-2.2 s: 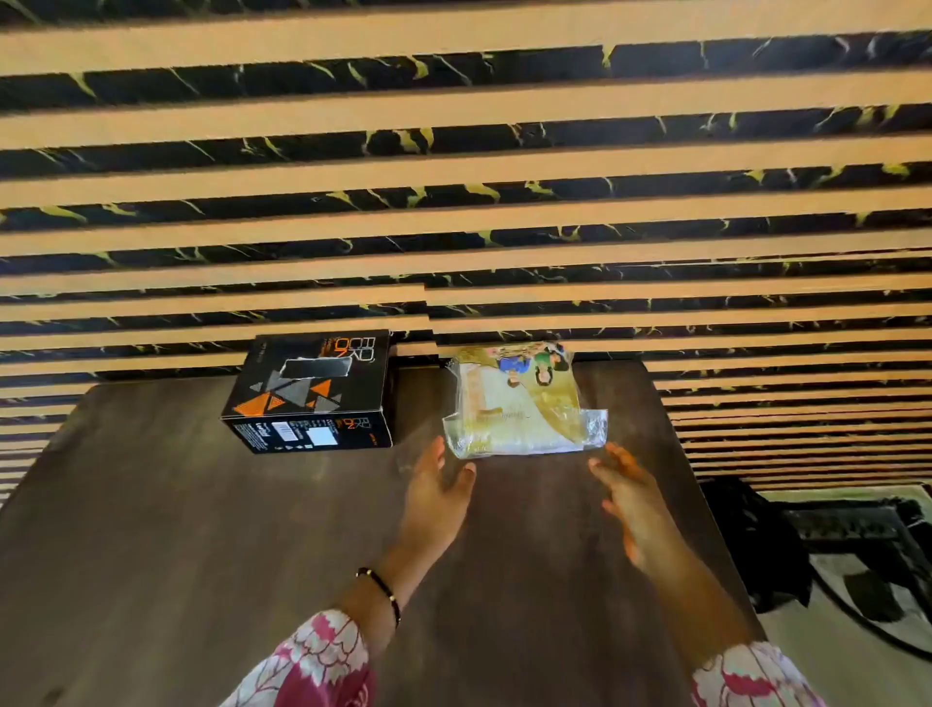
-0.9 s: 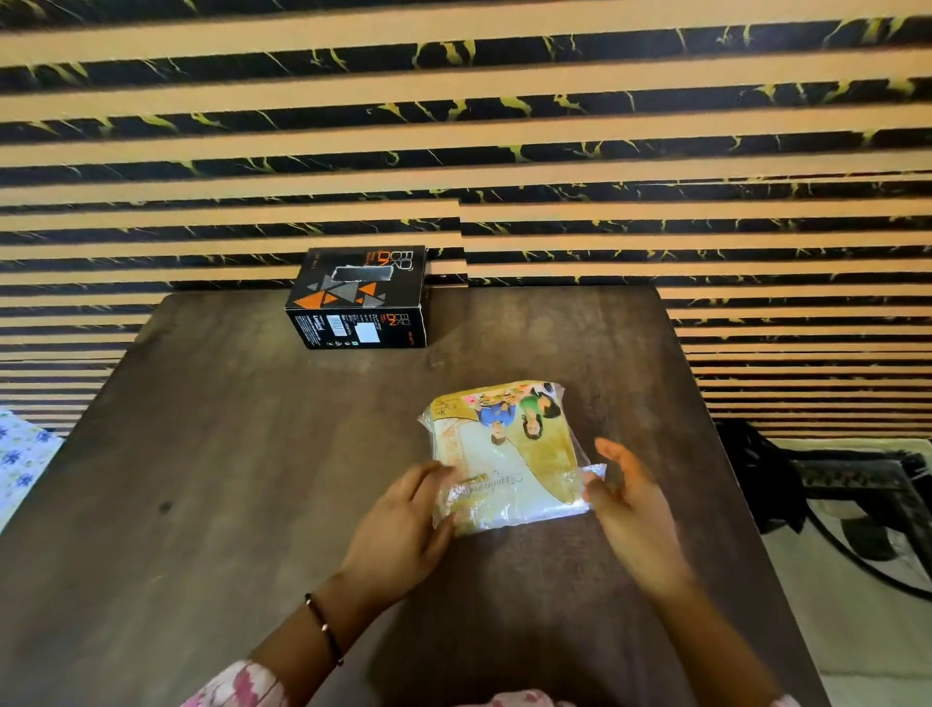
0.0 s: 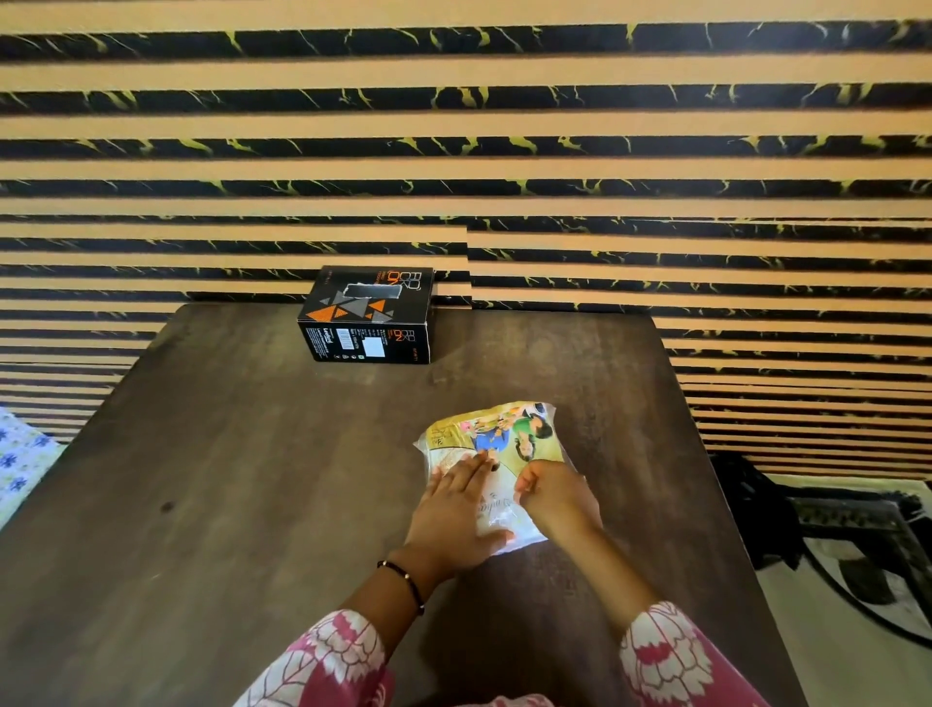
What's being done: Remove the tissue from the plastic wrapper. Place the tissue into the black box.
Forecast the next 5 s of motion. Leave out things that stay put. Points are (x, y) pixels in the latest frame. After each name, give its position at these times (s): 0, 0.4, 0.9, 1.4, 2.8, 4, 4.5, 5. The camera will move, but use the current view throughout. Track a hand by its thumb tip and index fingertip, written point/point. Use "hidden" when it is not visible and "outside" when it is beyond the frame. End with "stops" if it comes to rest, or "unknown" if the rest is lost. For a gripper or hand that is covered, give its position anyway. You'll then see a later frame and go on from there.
clear and yellow plastic wrapper: (492, 466) (502, 487) (509, 495) (508, 506) (497, 528) (481, 545) (434, 505) (421, 517)
stack of white tissues with orange border: (495, 478) (503, 484) (503, 484) (503, 484) hidden (587, 547) (647, 509) (629, 524)
left hand: (510, 527)/(489, 451) (516, 503)/(492, 451) (554, 608)/(533, 536) (514, 589)/(517, 558) (595, 574)/(604, 568) (462, 546)/(470, 485) (428, 553)/(389, 530) (425, 559)/(385, 532)
right hand: (523, 485)/(515, 494) (553, 556)/(540, 545) (563, 608)/(537, 587) (555, 622)/(544, 620) unknown

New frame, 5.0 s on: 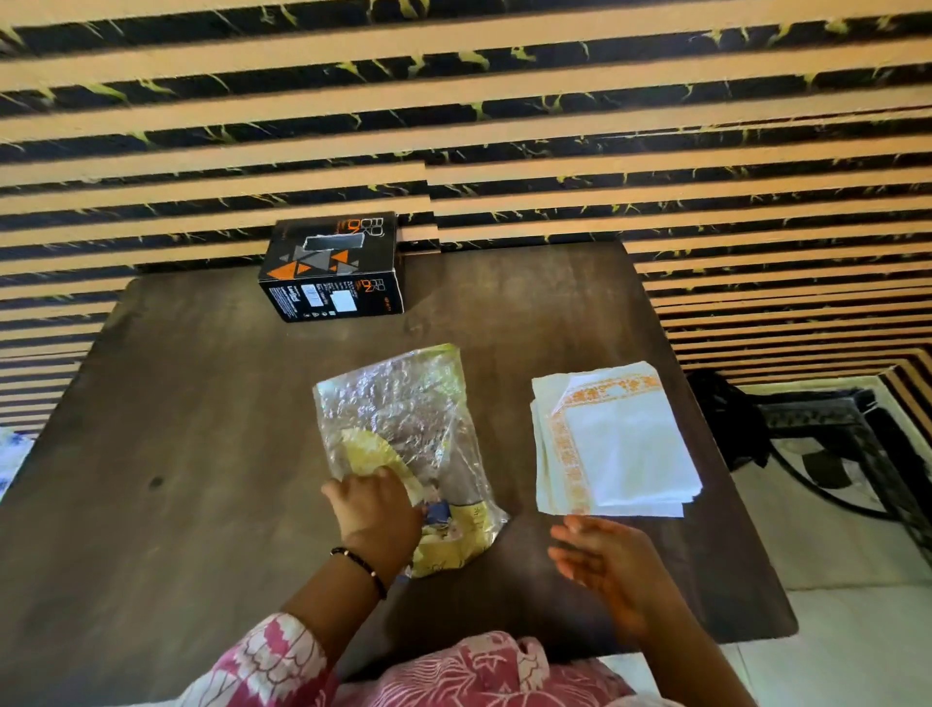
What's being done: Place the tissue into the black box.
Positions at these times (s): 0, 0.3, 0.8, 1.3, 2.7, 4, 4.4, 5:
clear and yellow plastic wrapper: (412, 459) (410, 460) (288, 472) (201, 475) (167, 478) stops
black cardboard box with orange triangles: (333, 265) (333, 265) (333, 265) (333, 265) (336, 284) (337, 454) (329, 456) (327, 456)
left hand: (421, 497)/(380, 478) (394, 516)/(381, 469) (222, 520)/(213, 479) (118, 523)/(119, 477) (281, 329)/(263, 288) (300, 445)/(267, 400) (388, 446)/(370, 385) (390, 441)/(371, 382)
right hand: (563, 531)/(555, 522) (423, 499)/(429, 452) (260, 518)/(296, 467) (157, 510)/(184, 447) (364, 319)/(387, 284) (409, 463)/(406, 433) (408, 396)/(413, 362) (454, 433)/(458, 387)

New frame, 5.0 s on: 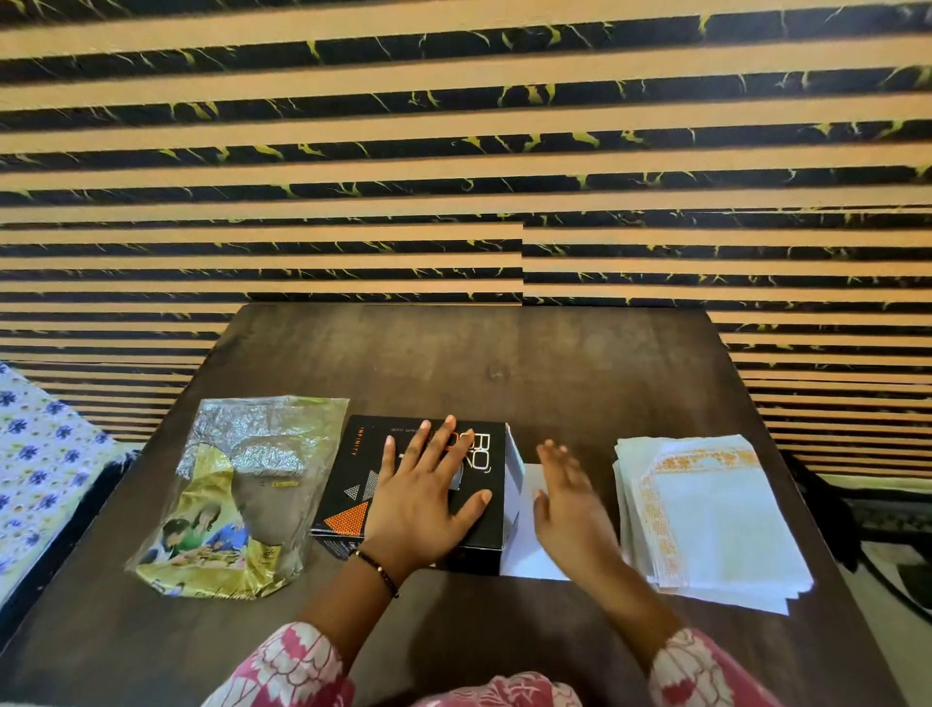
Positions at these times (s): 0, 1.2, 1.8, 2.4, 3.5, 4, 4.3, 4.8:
stack of white tissues with orange border: (709, 518) (709, 518) (709, 518) (709, 518) (705, 510) (687, 519) (681, 519) (685, 506)
black cardboard box with orange triangles: (415, 491) (409, 497) (410, 497) (412, 497) (418, 519) stops
left hand: (485, 485)/(468, 424) (494, 495)/(467, 423) (507, 536)/(476, 431) stops
right hand: (541, 485)/(546, 439) (520, 581)/(483, 586) (523, 486)/(513, 457) (521, 459)/(505, 418) (652, 559)/(673, 492) (648, 560)/(657, 493) (608, 576)/(638, 510) (660, 531)/(674, 471)

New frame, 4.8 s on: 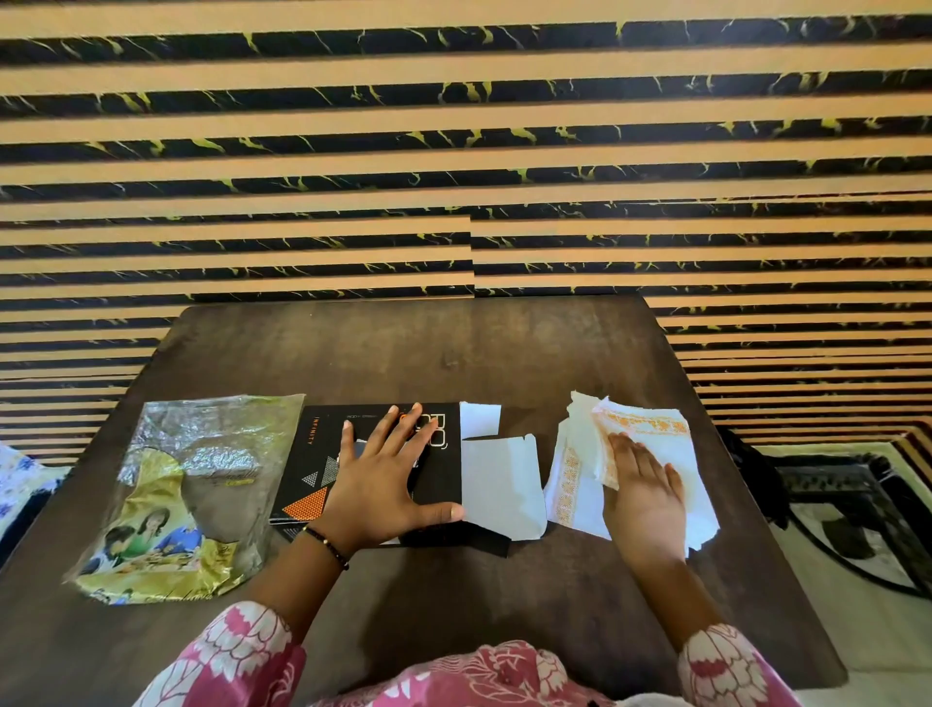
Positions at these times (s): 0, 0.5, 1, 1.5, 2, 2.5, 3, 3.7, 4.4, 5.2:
stack of white tissues with orange border: (632, 474) (608, 475) (602, 395) (564, 412) (518, 432) (558, 506) (533, 475) (535, 482) (521, 470) (505, 473)
black cardboard box with orange triangles: (370, 475) (368, 474) (330, 471) (330, 471) (330, 471) (362, 468) (353, 462) (359, 461) (361, 450) (363, 452)
left hand: (465, 503)/(435, 412) (463, 506)/(435, 412) (462, 423)/(462, 406) unknown
right hand: (607, 493)/(617, 437) (558, 501)/(578, 442) (611, 417)/(629, 402) unknown

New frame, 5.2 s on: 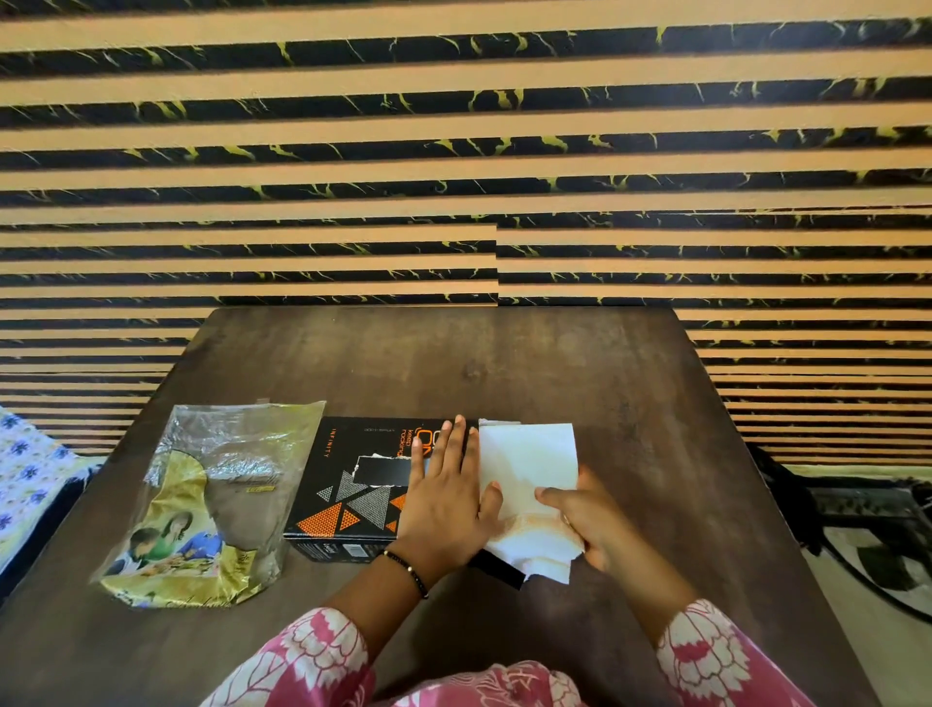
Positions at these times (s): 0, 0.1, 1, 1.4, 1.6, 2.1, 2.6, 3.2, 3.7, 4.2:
stack of white tissues with orange border: (527, 496) (529, 496) (387, 471) (385, 472) (506, 498) (422, 472) (412, 472) stops
black cardboard box with orange triangles: (387, 488) (387, 489) (386, 486) (382, 483) (411, 481) (421, 486) (411, 489) stops
left hand: (494, 481)/(473, 421) (493, 481)/(472, 421) (495, 482)/(474, 425) (479, 471)/(473, 424) (433, 459)/(434, 411) (371, 469)/(346, 433) (532, 546)/(496, 437) (524, 506)/(519, 433) (513, 474)/(509, 418) (506, 466)/(506, 416)
right hand: (535, 493)/(536, 470) (542, 488)/(553, 469) (487, 430)/(489, 419) (469, 497)/(471, 485) (487, 493)/(495, 479) (457, 508)/(463, 483) (540, 465)/(518, 429) (573, 486)/(560, 480) (509, 475)/(509, 438) (486, 467)/(465, 472)

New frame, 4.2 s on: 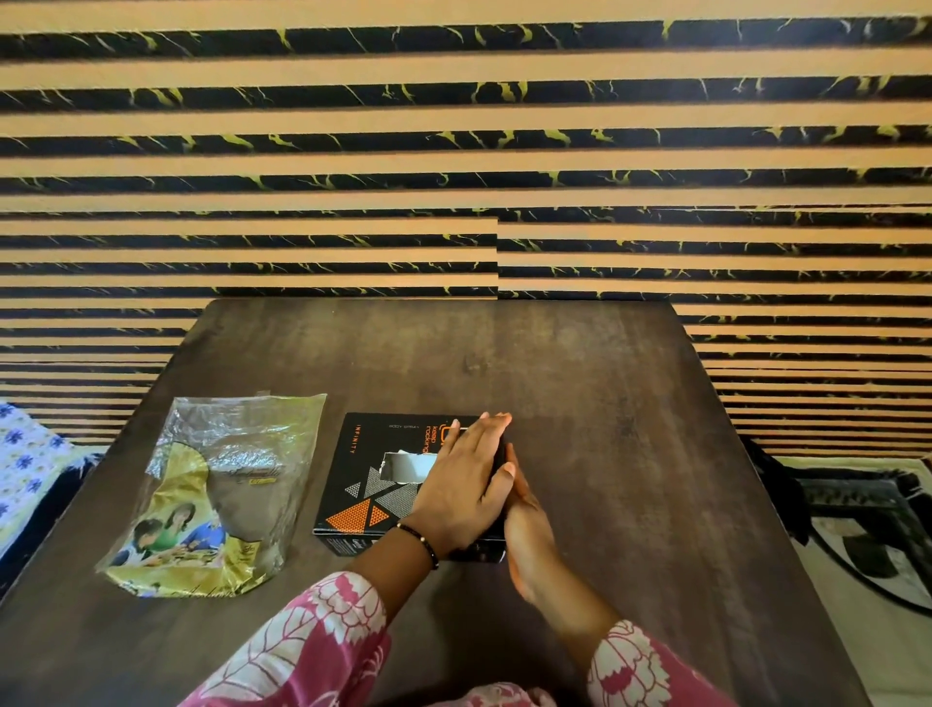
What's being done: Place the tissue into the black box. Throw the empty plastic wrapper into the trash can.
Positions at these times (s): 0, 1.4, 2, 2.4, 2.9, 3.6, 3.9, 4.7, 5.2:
clear and yellow plastic wrapper: (224, 493) (224, 493) (224, 493) (267, 514) (408, 504) (610, 585) (776, 657) (883, 556) (840, 543)
stack of white tissues with orange border: (415, 466) (436, 282) (438, 284) (438, 284) (438, 284) (438, 284) (438, 284) hidden hidden
black cardboard box with orange triangles: (414, 484) (435, 300) (435, 306) (435, 306) (435, 306) (435, 306) (435, 306) hidden hidden
left hand: (509, 461)/(509, 411) (407, 292)/(397, 275) (380, 333)/(363, 301) (250, 512)/(200, 488) (354, 562)/(364, 554) (625, 660)/(657, 618) outside outside outside/(930, 479)
right hand: (489, 462)/(468, 466) (456, 293)/(468, 269) (435, 326)/(444, 298) (314, 533)/(327, 493) (368, 559)/(382, 507) (639, 666)/(652, 616) outside outside outside

